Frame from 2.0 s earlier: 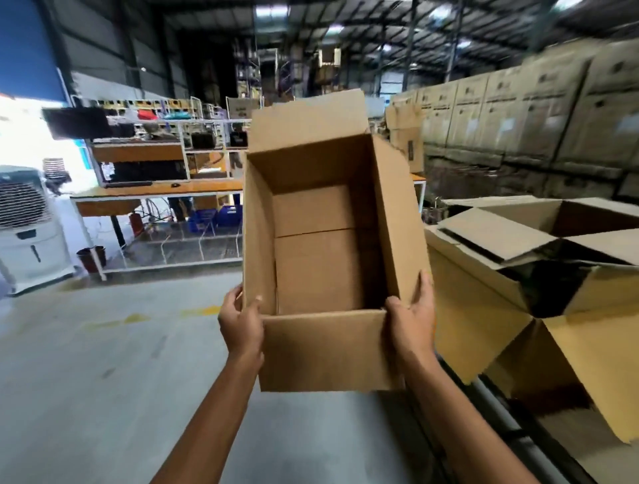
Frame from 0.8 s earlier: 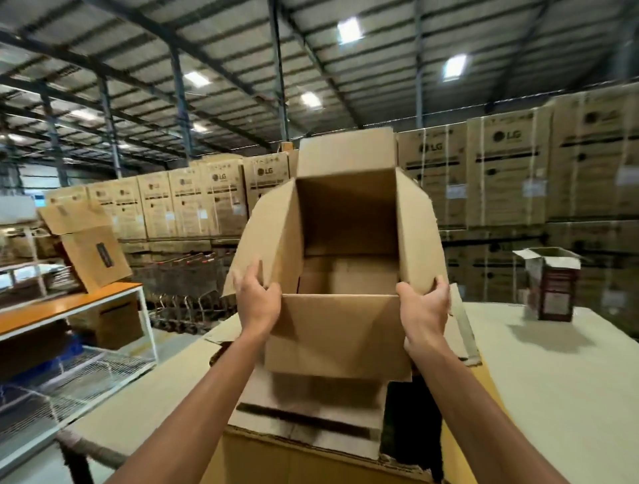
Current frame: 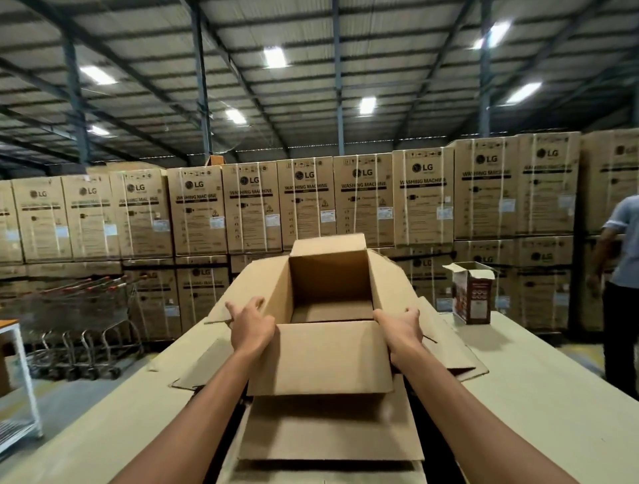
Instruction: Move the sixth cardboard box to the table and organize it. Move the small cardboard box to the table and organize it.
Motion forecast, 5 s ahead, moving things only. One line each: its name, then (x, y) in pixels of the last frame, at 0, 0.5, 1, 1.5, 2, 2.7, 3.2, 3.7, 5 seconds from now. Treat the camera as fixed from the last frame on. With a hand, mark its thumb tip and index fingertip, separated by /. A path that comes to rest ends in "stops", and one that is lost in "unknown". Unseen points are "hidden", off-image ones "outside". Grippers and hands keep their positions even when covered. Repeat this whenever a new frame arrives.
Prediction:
medium plain brown cardboard box: (327, 314) (325, 335) (329, 344) (327, 339) (330, 350) stops
left hand: (264, 321)/(262, 298) (259, 337)/(271, 324) (275, 334)/(281, 329) (303, 328)/(304, 326) (312, 350)/(304, 330) outside outside outside outside
right hand: (376, 312)/(405, 307) (378, 324)/(398, 300) (378, 333)/(379, 322) (354, 333)/(360, 328) (347, 354)/(358, 332) outside unknown

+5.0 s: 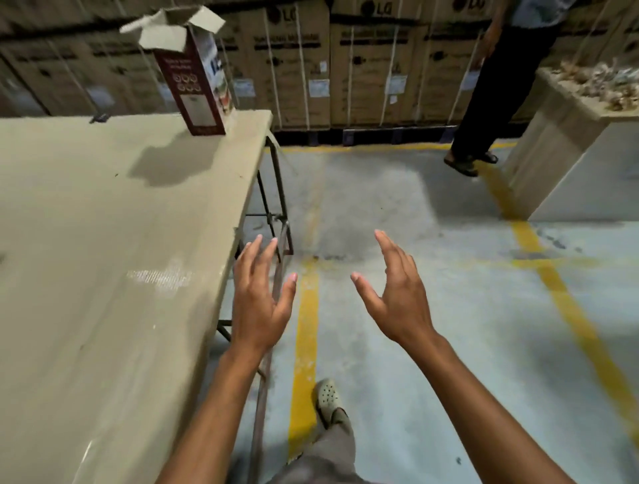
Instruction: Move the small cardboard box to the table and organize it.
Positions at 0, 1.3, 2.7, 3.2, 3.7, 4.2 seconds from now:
small maroon printed cardboard box: (192, 76) (192, 76) (147, 51) (173, 146) (312, 371) outside
left hand: (292, 272)/(275, 241) (206, 6)/outside (141, 25)/(123, 14) (221, 100)/(187, 107) (386, 316)/(387, 352) outside
right hand: (356, 272)/(377, 233) (256, 17)/outside (172, 2)/outside (198, 86)/(149, 62) (307, 242)/(262, 296) outside

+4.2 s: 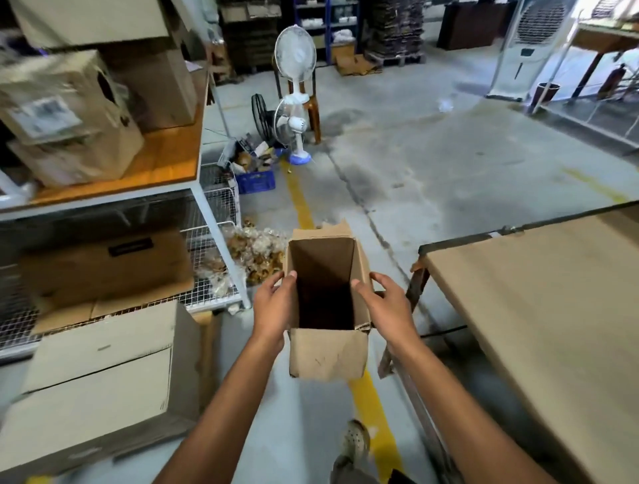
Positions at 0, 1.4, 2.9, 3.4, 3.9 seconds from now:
small maroon printed cardboard box: (326, 292) (421, 128) outside outside outside
left hand: (293, 272)/(286, 269) (410, 112)/(413, 109) outside outside outside
right hand: (355, 279)/(368, 271) (434, 110)/(447, 125) outside outside outside

